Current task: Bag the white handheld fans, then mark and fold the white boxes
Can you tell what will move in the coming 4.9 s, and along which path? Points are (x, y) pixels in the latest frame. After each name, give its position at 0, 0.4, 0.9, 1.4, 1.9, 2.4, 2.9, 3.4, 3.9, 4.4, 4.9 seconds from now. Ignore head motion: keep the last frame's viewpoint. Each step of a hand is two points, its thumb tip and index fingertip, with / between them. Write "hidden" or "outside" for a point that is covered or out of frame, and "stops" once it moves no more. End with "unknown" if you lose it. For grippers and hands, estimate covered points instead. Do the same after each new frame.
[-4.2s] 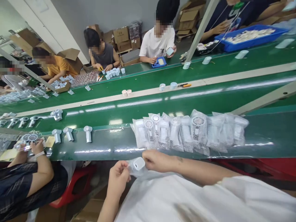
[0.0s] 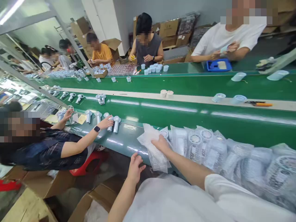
bunch of bubble wrap bags: (154, 147) (150, 139) (146, 132) (139, 118) stops
white handheld fan: (117, 123) (117, 123) (118, 121) (141, 131) (161, 140) (150, 135) (154, 136) (156, 132) (162, 134) (147, 138) (152, 141)
bubble wrap bag: hidden hidden hidden hidden (140, 136) (136, 129) (139, 134) (135, 131) (145, 135) (142, 131) (149, 115)

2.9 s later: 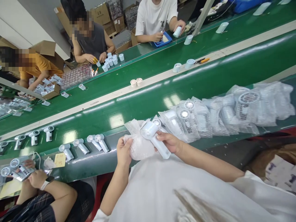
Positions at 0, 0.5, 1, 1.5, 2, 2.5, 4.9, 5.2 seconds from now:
white handheld fan: (155, 138) (156, 136) (163, 135) (152, 147) (157, 146) (159, 144) hidden hidden
bubble wrap bag: (140, 147) (133, 145) (148, 145) (143, 145) (139, 120) (142, 126) hidden hidden
white handheld fan: (102, 142) (102, 142) (102, 142) (102, 142) (102, 142) (102, 142) (100, 141) (106, 136)
left hand: (133, 139)/(129, 139) (117, 131)/(125, 136) (130, 137)/(128, 138) (138, 135)/(139, 134) (139, 143)/(142, 139) (149, 147)/(154, 145) (106, 146)/(104, 150) (114, 142)/(117, 146)
right hand: (157, 139)/(150, 135) (161, 138)/(152, 133) (175, 138)/(158, 130) (154, 152)/(144, 130) (151, 143)/(149, 136) (155, 139)/(159, 136) (145, 144)/(142, 141) (132, 136)/(132, 134)

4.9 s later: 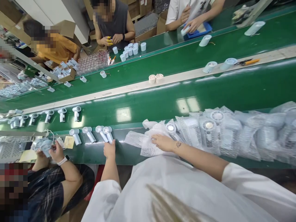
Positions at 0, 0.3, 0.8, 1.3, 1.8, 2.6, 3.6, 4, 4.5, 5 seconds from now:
white handheld fan: (109, 134) (116, 131) (142, 132) (141, 144) (152, 156) (154, 155) (156, 159) (155, 153) (158, 161) (158, 152)
bubble wrap bag: (134, 139) (134, 139) (136, 143) (137, 128) (143, 136) (145, 135) (147, 138) (144, 135) (145, 136) (142, 132)
left hand: (113, 140)/(110, 143) (122, 138)/(124, 142) (134, 141)/(132, 143) (136, 139)/(135, 139) (138, 135)/(135, 138) (139, 140)/(141, 140) (140, 145)/(144, 134) (137, 137)/(138, 137) (140, 139)/(138, 140) (137, 143)/(139, 141)
right hand: (154, 147)/(152, 143) (143, 136)/(142, 134) (147, 135)/(145, 133) (146, 146)/(138, 140) (153, 159)/(150, 133) (153, 155)/(144, 145) (155, 162)/(143, 145) (154, 157)/(145, 141) (158, 160)/(145, 138) (152, 154)/(148, 141)

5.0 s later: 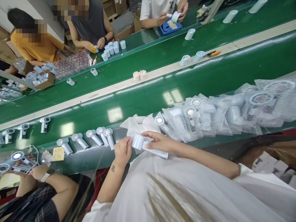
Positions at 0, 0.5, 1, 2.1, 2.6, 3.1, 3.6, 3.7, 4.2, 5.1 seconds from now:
white handheld fan: (148, 146) (148, 147) (151, 144) (223, 160) outside hidden hidden hidden hidden hidden
bubble wrap bag: (132, 129) (129, 129) (132, 133) (223, 160) outside hidden hidden hidden hidden hidden
white handheld fan: hidden hidden hidden hidden hidden hidden (113, 137) (113, 137) (109, 138) (148, 131)
bubble wrap bag: hidden hidden hidden hidden hidden hidden (149, 136) (145, 135) (142, 118) (133, 129)
left hand: (130, 141)/(131, 138) (131, 150)/(134, 147) (140, 149)/(142, 149) (226, 162)/(218, 167) unknown
right hand: (145, 148)/(140, 137) (145, 146)/(142, 137) (145, 138)/(147, 134) (197, 143)/(186, 138) outside unknown

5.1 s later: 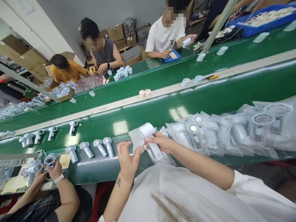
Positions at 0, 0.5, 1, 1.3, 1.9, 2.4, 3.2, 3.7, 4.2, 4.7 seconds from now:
white handheld fan: (151, 139) (168, 161) (164, 159) (166, 159) (167, 161) (172, 158) (181, 155) (183, 154) (220, 158) (226, 126)
bubble wrap bag: (138, 138) (145, 144) (150, 142) (147, 136) (149, 137) (159, 134) (157, 127) (168, 139) (211, 154) (226, 126)
left hand: (142, 147)/(136, 142) (136, 140)/(136, 138) (146, 147)/(144, 146) (147, 148)/(147, 147) (153, 160)/(157, 156) (158, 157)/(158, 151) (154, 151)/(158, 150) (170, 152)/(167, 154) (204, 162)/(206, 166) (151, 136)/(150, 139)
right hand: (145, 140)/(144, 137) (166, 155)/(152, 145) (160, 156)/(149, 149) (156, 155)/(158, 151) (157, 152)/(160, 151) (171, 152)/(176, 155) (181, 159)/(175, 143) (178, 146)/(183, 147) (230, 141)/(204, 149) (223, 124)/(231, 116)

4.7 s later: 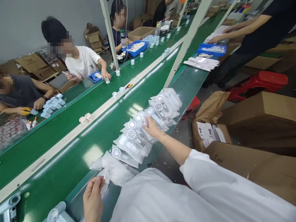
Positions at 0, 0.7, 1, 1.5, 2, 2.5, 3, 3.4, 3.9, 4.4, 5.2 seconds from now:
white handheld fan: outside outside outside outside outside (97, 179) (110, 203) (113, 201) (117, 204) (119, 204) (104, 190)
bubble wrap bag: hidden (102, 186) (103, 183) (99, 196) (95, 191) (94, 195) (93, 198) (84, 211) (90, 211) (88, 207) (106, 193)
left hand: (97, 177)/(100, 179) (71, 218)/(73, 219) (99, 194)/(95, 189) (96, 205)/(97, 207) (65, 219)/outside (104, 210)/(99, 204) (94, 211)/(98, 208) outside/(88, 218) outside/(101, 219) (106, 219)/(108, 213) (92, 206)/(95, 203)
right hand: (144, 125)/(145, 116) (142, 135)/(147, 122) (140, 137)/(143, 127) (92, 194)/(93, 181) (99, 193)/(92, 180) (93, 181)/(94, 182) (100, 211)/(99, 196) (100, 210)/(102, 193) (105, 207)/(104, 194) (109, 202)/(111, 193) (105, 195)/(111, 194)

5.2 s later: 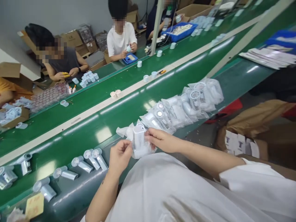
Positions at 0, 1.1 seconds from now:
white handheld fan: (140, 138) (241, 72)
bubble wrap bag: (141, 141) (233, 76)
right hand: (144, 139)/(148, 141) (239, 84)/(240, 80)

